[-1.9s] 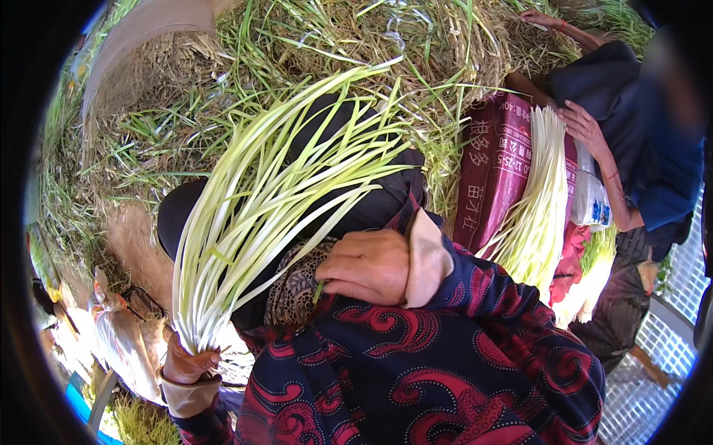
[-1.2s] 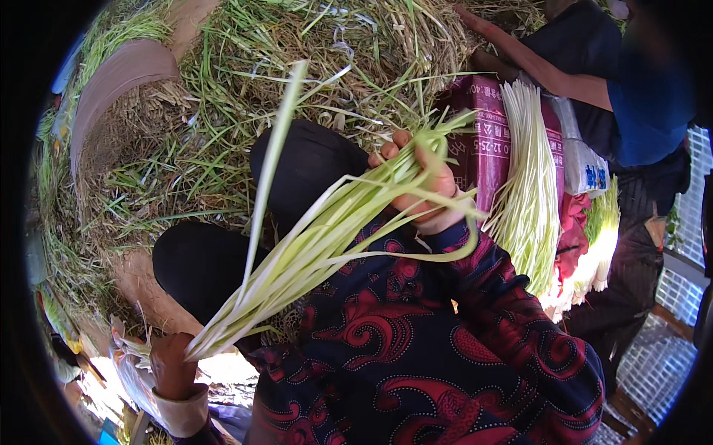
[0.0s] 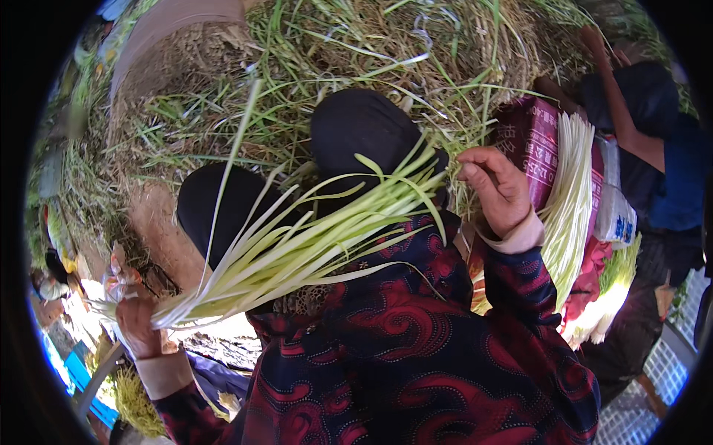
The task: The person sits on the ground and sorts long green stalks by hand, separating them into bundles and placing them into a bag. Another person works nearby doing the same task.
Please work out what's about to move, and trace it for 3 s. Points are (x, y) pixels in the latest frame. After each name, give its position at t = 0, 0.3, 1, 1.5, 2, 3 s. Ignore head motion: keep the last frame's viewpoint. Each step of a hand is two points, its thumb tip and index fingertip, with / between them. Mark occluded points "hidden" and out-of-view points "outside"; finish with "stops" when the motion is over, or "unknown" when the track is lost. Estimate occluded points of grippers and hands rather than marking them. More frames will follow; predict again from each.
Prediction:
bunch of pale green stalks: (295, 247) (185, 127) (132, 208) (134, 187) (186, 245) (242, 107)
left hand: (155, 307)/(150, 300) (74, 262)/(70, 256) (83, 259)/(81, 250) (240, 326)/(241, 280) unknown
right hand: (469, 168)/(463, 156) (484, 132)/(472, 110) (106, 264)/(121, 139) (102, 225)/(95, 175) (149, 321)/(125, 247) (210, 145)/(201, 89)

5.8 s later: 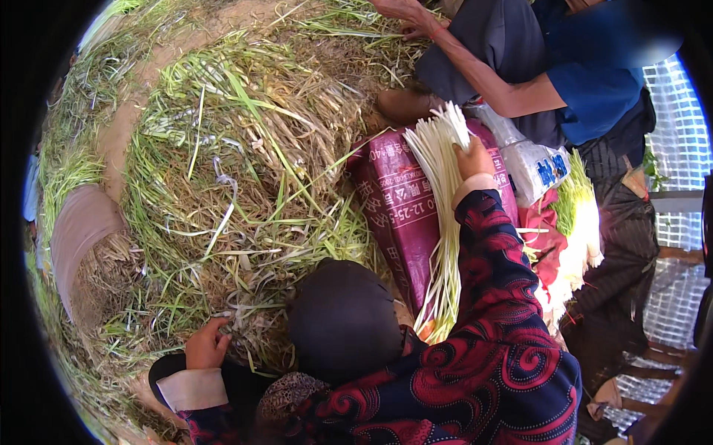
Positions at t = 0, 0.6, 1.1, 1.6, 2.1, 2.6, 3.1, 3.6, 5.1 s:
left hand: (229, 339)/(223, 322) (237, 324)/(231, 307) (232, 336)/(225, 316) (237, 342)/(229, 322) (237, 344)/(229, 325) (237, 355)/(228, 338) (271, 364)/(263, 349) (258, 378)/(251, 371) (146, 379)/(143, 370)
right hand: (456, 145)/(468, 141) (445, 138)/(458, 112) (468, 75)/(463, 69) (454, 122)/(447, 115) (425, 50)/(423, 55) (406, 140)/(405, 137) (202, 262)/(195, 246) (189, 269)/(191, 253) (139, 287)/(147, 294)

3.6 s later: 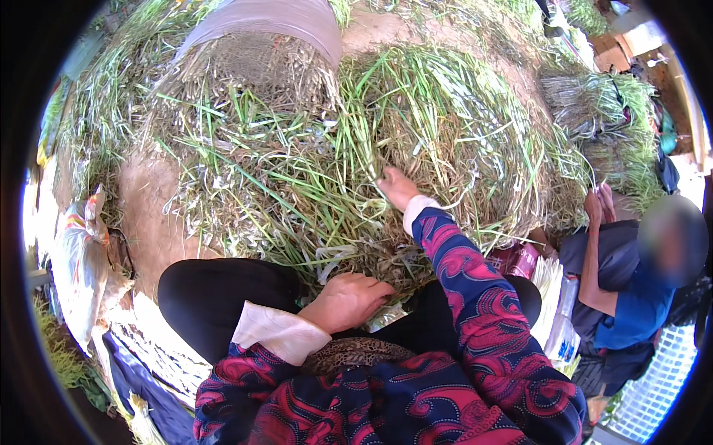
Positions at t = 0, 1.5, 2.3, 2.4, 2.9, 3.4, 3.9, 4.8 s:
single long green-white stalk: hidden (304, 176) (447, 144) (449, 133) (304, 189) (295, 179) (270, 184) (279, 226)
left hand: (384, 303)/(389, 293) (273, 182)/(280, 173) (373, 261)/(380, 259) (372, 272)/(377, 266) (276, 188)/(284, 178) (315, 195)/(317, 186) (235, 182)/(244, 169) (218, 175)/(222, 171)
right hand: (379, 176)/(383, 168) (456, 161)/(451, 171) (455, 141)/(446, 146) (450, 146)/(444, 153) (451, 164)/(450, 168) (344, 215)/(344, 190) (367, 213)/(371, 210) (324, 255)/(308, 275)

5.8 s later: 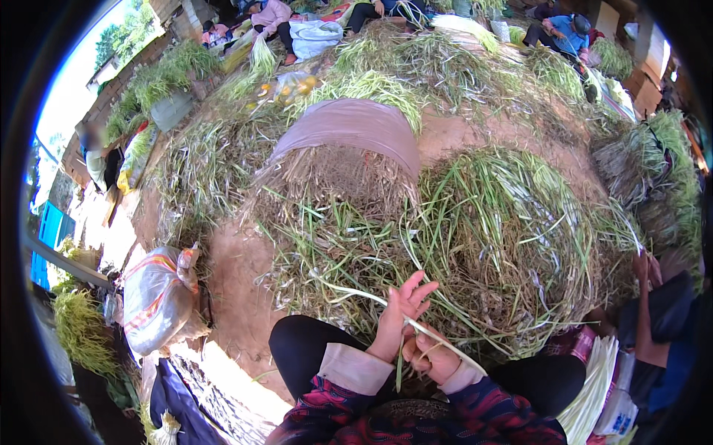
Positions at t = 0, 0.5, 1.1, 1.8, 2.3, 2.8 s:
single long green-white stalk: (396, 309) (361, 277) (408, 294) (414, 302) (402, 304) (385, 296)
thin pale strip of outer leaf: hidden (569, 284) (451, 315) (449, 319) (444, 325) (498, 311)
left hand: (391, 287)/(422, 275) (318, 274)/(332, 255) (372, 275)/(381, 254) (404, 277)/(414, 259) (408, 288)/(421, 277) (365, 271)/(371, 258)
right hand: (424, 330)/(408, 335) (595, 318)/(586, 332) (470, 323)/(459, 331) (432, 332)/(436, 319) (438, 322)/(437, 323) (509, 313)/(511, 301)

